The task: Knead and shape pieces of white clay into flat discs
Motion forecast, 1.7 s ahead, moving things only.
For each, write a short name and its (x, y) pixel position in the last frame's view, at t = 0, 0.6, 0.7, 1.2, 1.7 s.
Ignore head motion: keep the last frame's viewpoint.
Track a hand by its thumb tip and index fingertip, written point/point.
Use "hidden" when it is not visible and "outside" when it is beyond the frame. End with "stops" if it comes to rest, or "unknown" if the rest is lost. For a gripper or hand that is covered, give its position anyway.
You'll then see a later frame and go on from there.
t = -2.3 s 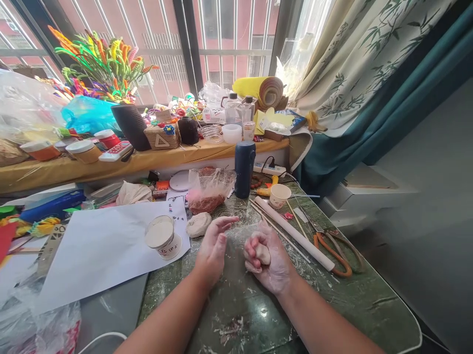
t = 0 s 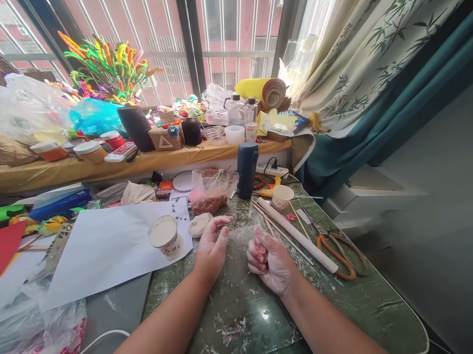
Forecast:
white clay lump: (261, 252) (219, 234) (218, 237) (243, 239) (220, 252)
left hand: (227, 228)/(229, 223) (209, 213)/(225, 217) (214, 213)/(225, 220) (236, 245)/(245, 227) (203, 218)/(229, 215)
right hand: (255, 231)/(263, 253) (235, 251)/(236, 224) (241, 242)/(240, 224) (247, 229)/(235, 233) (221, 269)/(216, 240)

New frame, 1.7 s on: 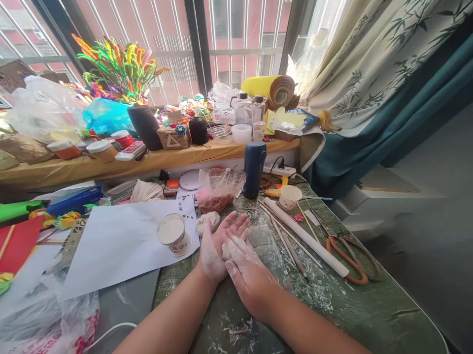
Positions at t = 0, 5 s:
left hand: (210, 216)/(236, 215) (219, 241)/(216, 244)
right hand: (228, 267)/(223, 239) (212, 263)/(202, 269)

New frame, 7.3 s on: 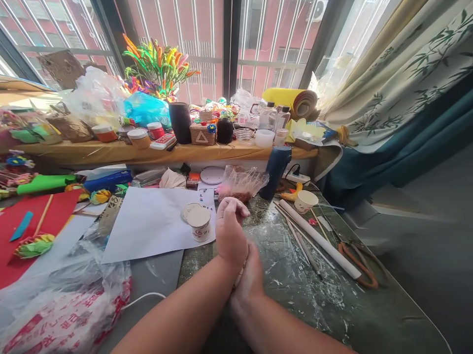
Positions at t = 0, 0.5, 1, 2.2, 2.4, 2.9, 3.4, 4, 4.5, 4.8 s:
white clay lump: (239, 275) (288, 240) (282, 241) (299, 223) (302, 220) (251, 223) (277, 222) (329, 215) (249, 221) (274, 227)
left hand: (234, 200)/(238, 211) (232, 192)/(235, 196) (297, 258)/(288, 225) (245, 205)/(253, 210) (240, 203)/(255, 208) (251, 202)/(253, 216) (272, 219)/(272, 213) (237, 202)/(252, 206) (255, 201)/(249, 209) (280, 238)/(276, 221)
right hand: (243, 237)/(231, 244) (282, 214)/(269, 213) (295, 211)/(270, 208) (286, 211)/(291, 236) (309, 214)/(306, 216) (283, 215)/(278, 212) (282, 214)/(275, 215) (313, 218)/(318, 207) (268, 220)/(262, 220) (277, 219)/(268, 219)

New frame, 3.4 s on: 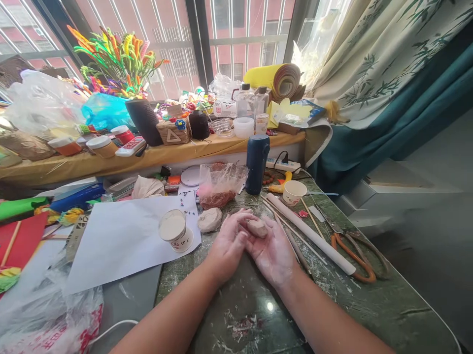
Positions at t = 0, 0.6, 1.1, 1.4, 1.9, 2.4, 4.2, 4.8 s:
white clay lump: (256, 227) (310, 217) (225, 230) (255, 232) (311, 228) (229, 228) (241, 242) (246, 235)
left hand: (245, 229)/(251, 217) (215, 207)/(232, 210) (229, 207)/(226, 215) (257, 248)/(255, 226) (217, 209)/(228, 211) (229, 210)/(233, 219) (254, 248)/(250, 217) (255, 245)/(245, 249)
right hand: (263, 216)/(255, 218) (292, 223)/(297, 208) (247, 226)/(242, 225) (259, 221)/(248, 224) (326, 202)/(323, 219) (256, 220)/(254, 212) (242, 228)/(238, 251) (252, 224)/(246, 253)

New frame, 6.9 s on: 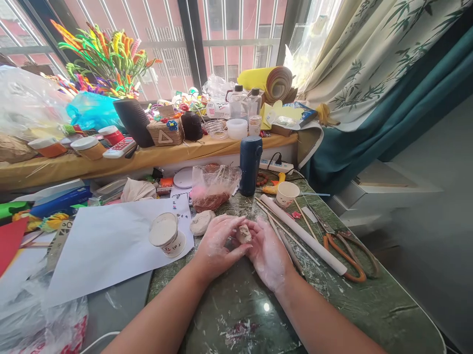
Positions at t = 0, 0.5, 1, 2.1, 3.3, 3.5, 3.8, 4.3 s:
white clay lump: (244, 234) (259, 252) hidden (258, 230) (244, 239) (241, 238) (240, 238) (241, 245)
left hand: (251, 248)/(249, 222) (231, 232)/(237, 224) (226, 226)/(230, 234) (220, 222)/(227, 224) (252, 253)/(250, 222) (251, 246)/(250, 221) (249, 240)/(251, 222) (227, 225)/(236, 222)
right hand: (254, 216)/(241, 223) (250, 221)/(260, 248) (248, 223)/(220, 232) (260, 219)/(261, 222) (247, 221)/(234, 244) (248, 220)/(238, 243) (249, 224)/(236, 250) (242, 228)/(237, 234)

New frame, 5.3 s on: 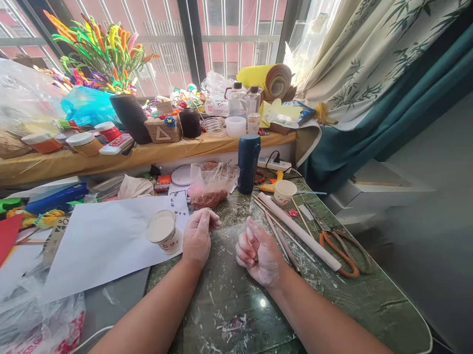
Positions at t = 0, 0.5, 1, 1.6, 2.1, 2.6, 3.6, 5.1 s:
white clay lump: (223, 231) (216, 227) (241, 227) (274, 229) (267, 234) (259, 240) (237, 241) (290, 234)
left hand: (211, 211)/(217, 220) (214, 205)/(231, 217) unknown
right hand: (252, 215)/(257, 245) (235, 241)/(232, 218) (242, 224)/(239, 219) (281, 201)/(276, 215) (246, 223)/(245, 211) (264, 209)/(263, 224) (245, 218)/(236, 223) (292, 200)/(291, 221)

